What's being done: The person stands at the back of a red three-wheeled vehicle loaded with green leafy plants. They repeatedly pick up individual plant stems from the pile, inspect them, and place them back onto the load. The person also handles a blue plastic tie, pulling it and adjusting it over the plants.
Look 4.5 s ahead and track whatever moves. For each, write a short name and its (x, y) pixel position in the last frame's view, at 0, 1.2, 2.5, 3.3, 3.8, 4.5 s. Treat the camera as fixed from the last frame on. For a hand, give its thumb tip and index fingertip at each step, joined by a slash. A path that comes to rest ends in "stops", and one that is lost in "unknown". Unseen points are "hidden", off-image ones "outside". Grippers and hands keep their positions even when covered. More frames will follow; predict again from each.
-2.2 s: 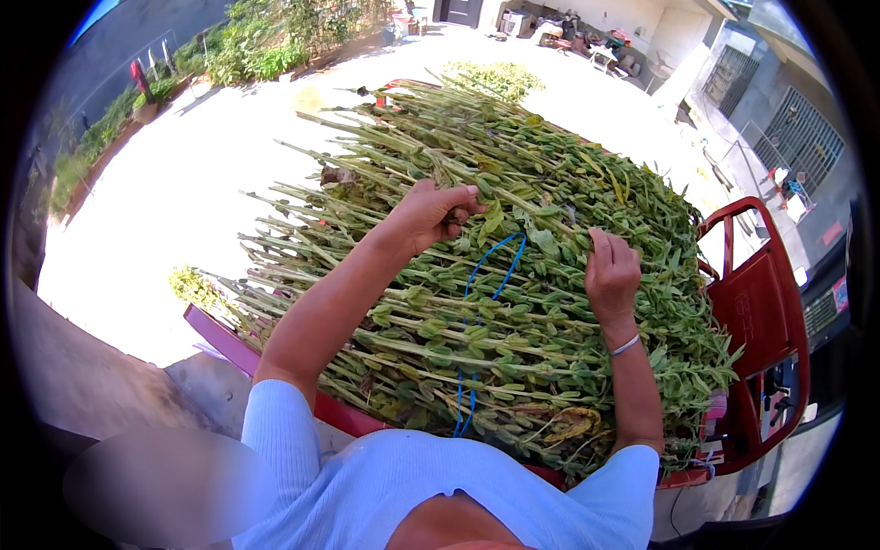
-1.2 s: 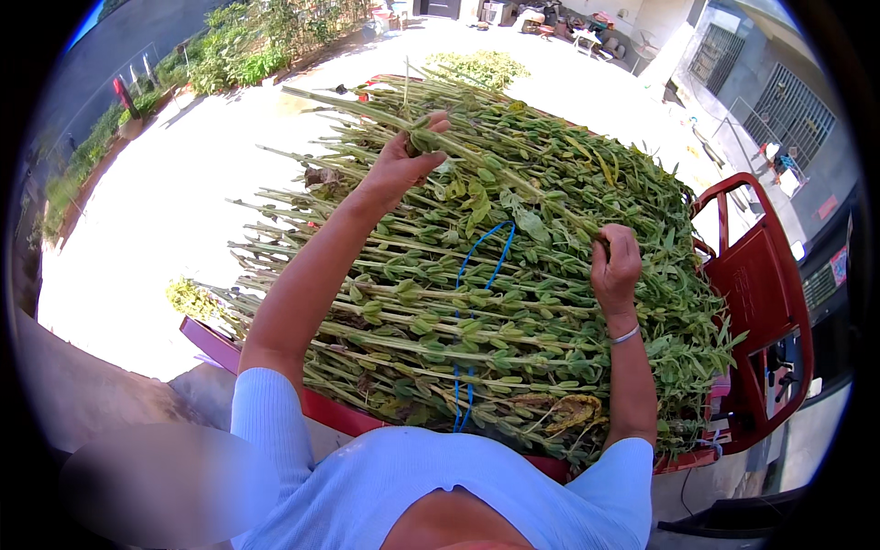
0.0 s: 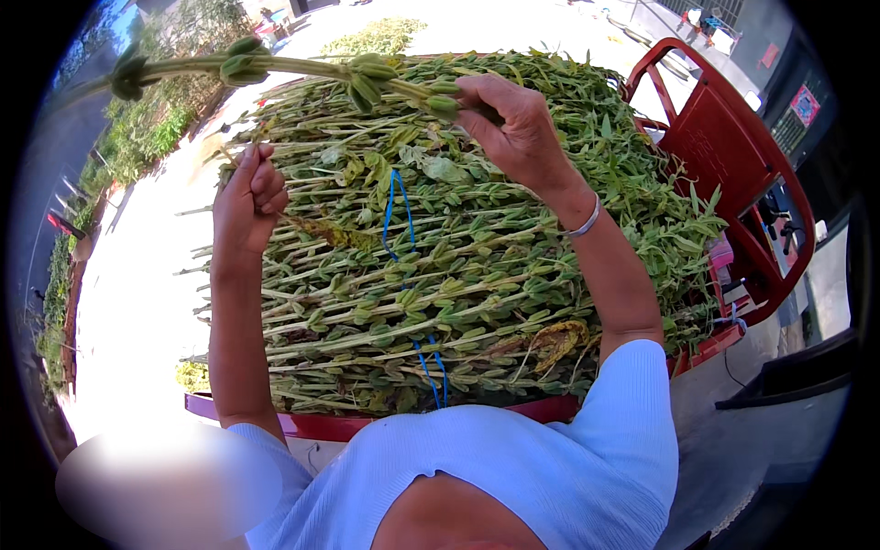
sesame stalk with green pod clusters: (309, 67) (376, 309) hidden hidden hidden hidden
thick sesame stalk with brown and green pods: hidden hidden hidden (330, 124) (303, 133) (321, 181)
small handful of wilted leaves: (259, 172) (133, 458) hidden hidden hidden hidden
left hand: (246, 151)/(262, 156) (125, 454)/(142, 450) (323, 278)/(315, 255) (331, 197)/(330, 158) (275, 167)/(290, 153) (268, 216)/(258, 158)
right hand: (457, 117)/(454, 93) (489, 268)/(478, 254) (469, 129)/(471, 102) (478, 123)/(491, 105) (453, 144)/(458, 117) (438, 172)/(449, 156)

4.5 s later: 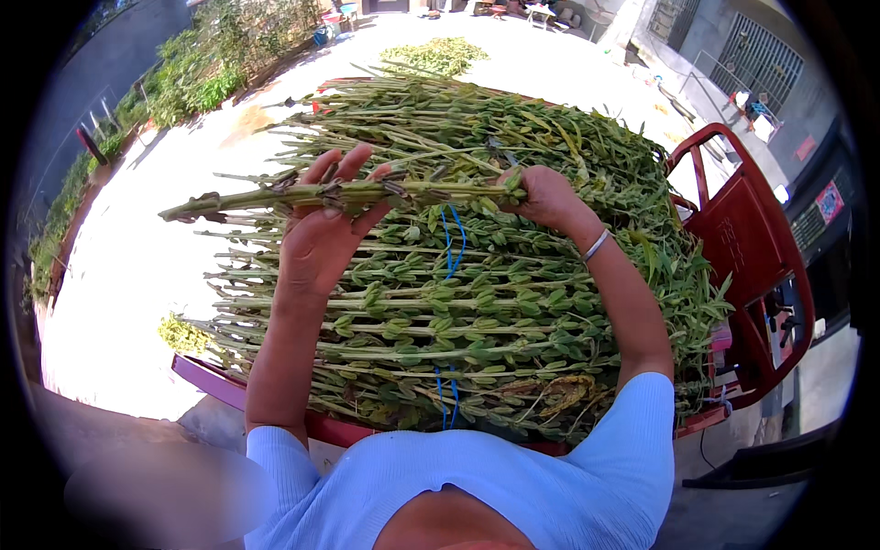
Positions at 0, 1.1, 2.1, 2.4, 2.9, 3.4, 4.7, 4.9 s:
thick sesame stalk with brown and green pods: (396, 190) (474, 256) (377, 330) (441, 308) (429, 295) (429, 295) hidden hidden
thin sesame side shoot: hidden hidden hidden hidden hidden hidden (579, 153) (602, 118)
left hand: (338, 208)/(339, 147) (192, 269)/(226, 238) (342, 347)/(319, 316) (436, 354)/(429, 297) (435, 358)/(413, 301) (423, 350)/(397, 311) (353, 280)/(367, 264) (348, 286)/(362, 270)
right hand: (492, 209)/(505, 197) (627, 237)/(620, 219) (551, 347)/(554, 302) (544, 353)/(544, 300) (547, 187)/(538, 174) (503, 165)/(497, 154) (575, 165)/(582, 150) (602, 137)/(605, 129)

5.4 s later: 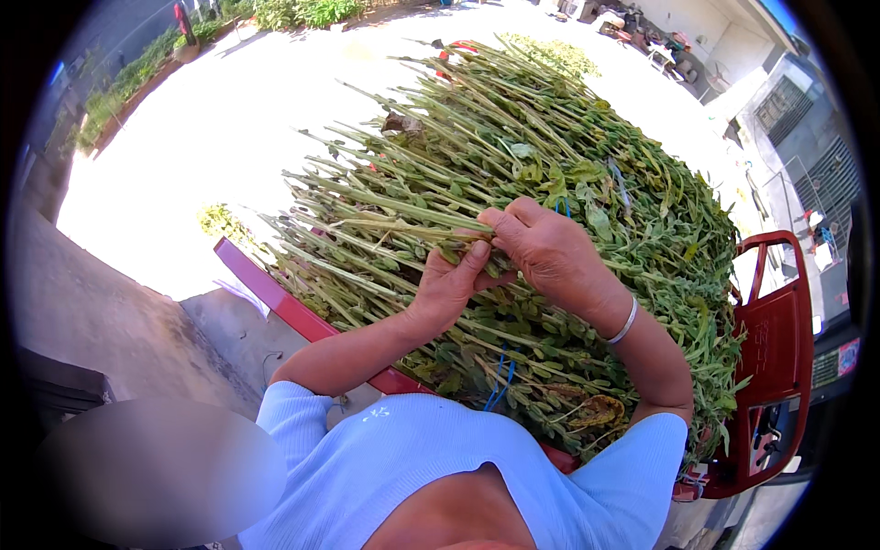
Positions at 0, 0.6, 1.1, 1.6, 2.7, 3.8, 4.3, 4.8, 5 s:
slender branched sesame stalk: (488, 236) (479, 240) (531, 263) (473, 301) (530, 294) hidden hidden hidden hidden
thin sesame side shoot: (495, 230) (483, 237) (547, 240) (477, 294) hidden hidden hidden hidden hidden
left hand: (479, 242)/(493, 230) (472, 241)/(487, 234) (325, 203)/(368, 195) (371, 254)/(393, 249) (514, 348)/(538, 283) (517, 349)/(539, 290) stops
right hand: (512, 245)/(491, 216) (511, 292)/(503, 215) (614, 314)/(636, 245) (535, 353)/(548, 316) (610, 275)/(623, 241) (587, 207)/(605, 180) (610, 190)/(613, 189) (661, 230)/(670, 222) (613, 246)/(625, 202)

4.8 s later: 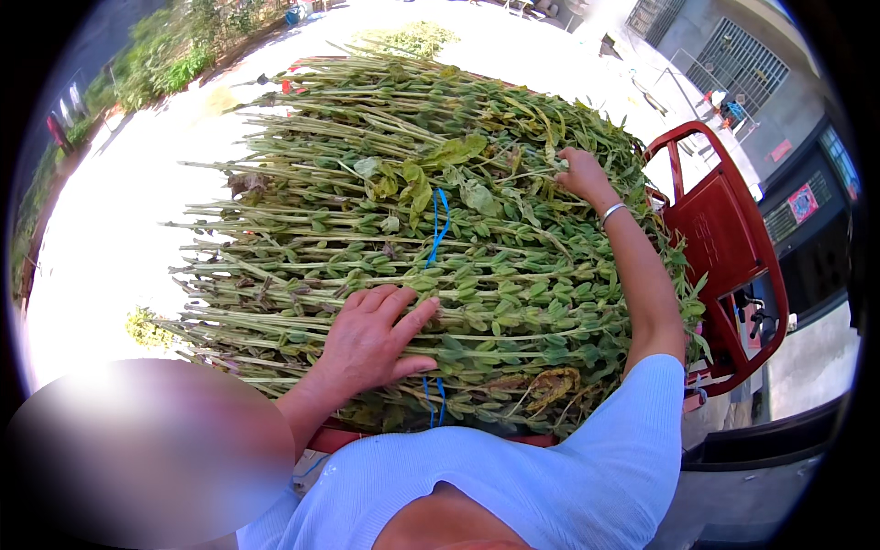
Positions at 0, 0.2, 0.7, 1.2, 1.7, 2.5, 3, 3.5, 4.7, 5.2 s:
long sesame stalk with plump dark green pods: hidden hidden (401, 169) (401, 163) (404, 137) (369, 135) (383, 134) (400, 122) (436, 164) (452, 186)
bunch of yellow-green sesame leaves: (410, 181) (410, 181) (410, 181) (411, 170) (419, 150) (402, 158) (429, 157) (429, 224) (467, 271) (404, 296)
right hand: (554, 175)/(561, 162) (507, 212)/(504, 163) (491, 227)/(488, 193) (494, 201)/(494, 164) (502, 185)/(494, 143) (429, 145)/(434, 119) (469, 90)/(465, 91) (488, 111)/(480, 111) (497, 229)/(457, 176) (377, 270)/(368, 230)

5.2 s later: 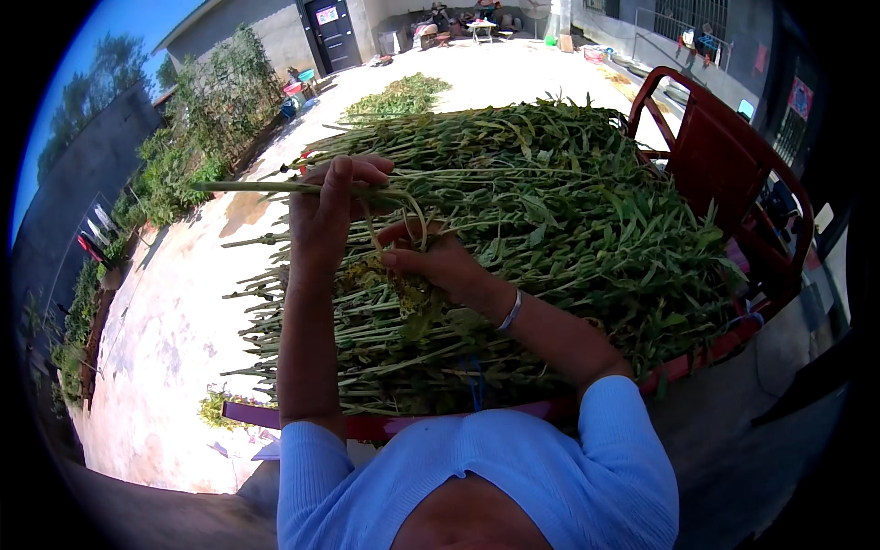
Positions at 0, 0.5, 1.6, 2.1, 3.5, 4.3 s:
long sesame stalk with plump dark green pods: (433, 197) (440, 215) (429, 221) (424, 227) (427, 184) (431, 165)
bunch of yellow-green sesame leaves: (410, 275) (383, 313) (507, 210) (520, 235) (567, 240) (518, 207)
left hand: (336, 154)/(375, 175) (360, 191)/(383, 202) (300, 215)/(346, 218) (282, 220)/(333, 221) (238, 226)/(282, 218) (261, 223)/(299, 219)
right hand: (384, 258)/(376, 239) (355, 275)/(348, 280) (493, 200)/(505, 199) (507, 200)/(526, 195) (540, 210)/(536, 203) (525, 160)/(518, 182)

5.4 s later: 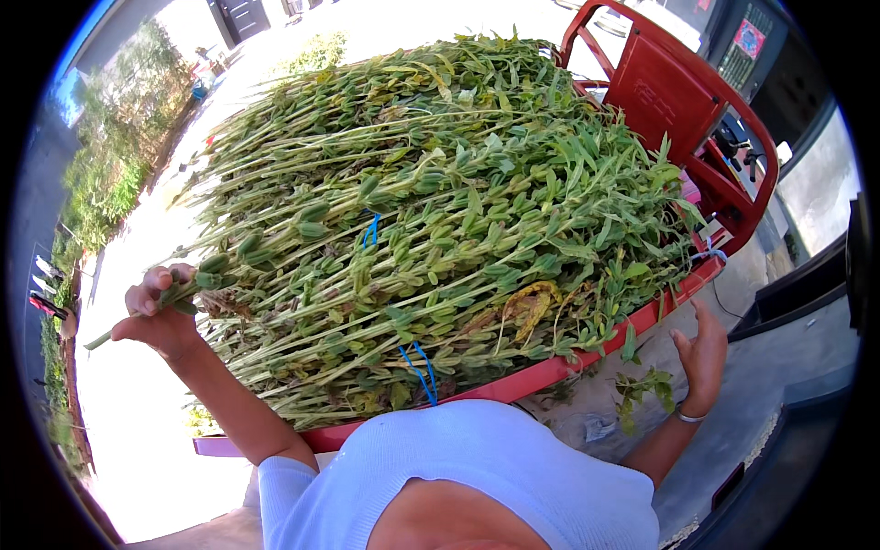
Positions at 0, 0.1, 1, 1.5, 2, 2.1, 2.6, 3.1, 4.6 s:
long sesame stalk with plump dark green pods: (364, 195) (371, 200) (328, 209) (310, 245) (262, 283) (291, 291) (355, 290) (389, 287) (389, 287)
left hand: (113, 336)/(151, 320) (116, 344)/(158, 327) (118, 317)/(167, 288) (144, 336)/(188, 323) (143, 377)/(166, 363) (169, 361)/(188, 349) (213, 362)/(183, 369) (392, 353)/(364, 289) (178, 241)/(197, 222)
right hand: (680, 333)/(694, 303) (649, 287)/(650, 254) (449, 278)/(432, 278) (541, 187)/(518, 125) (528, 107)/(521, 83) (542, 192)/(529, 170) (532, 239)/(520, 221) (466, 188)/(460, 163) (379, 135)/(408, 119)

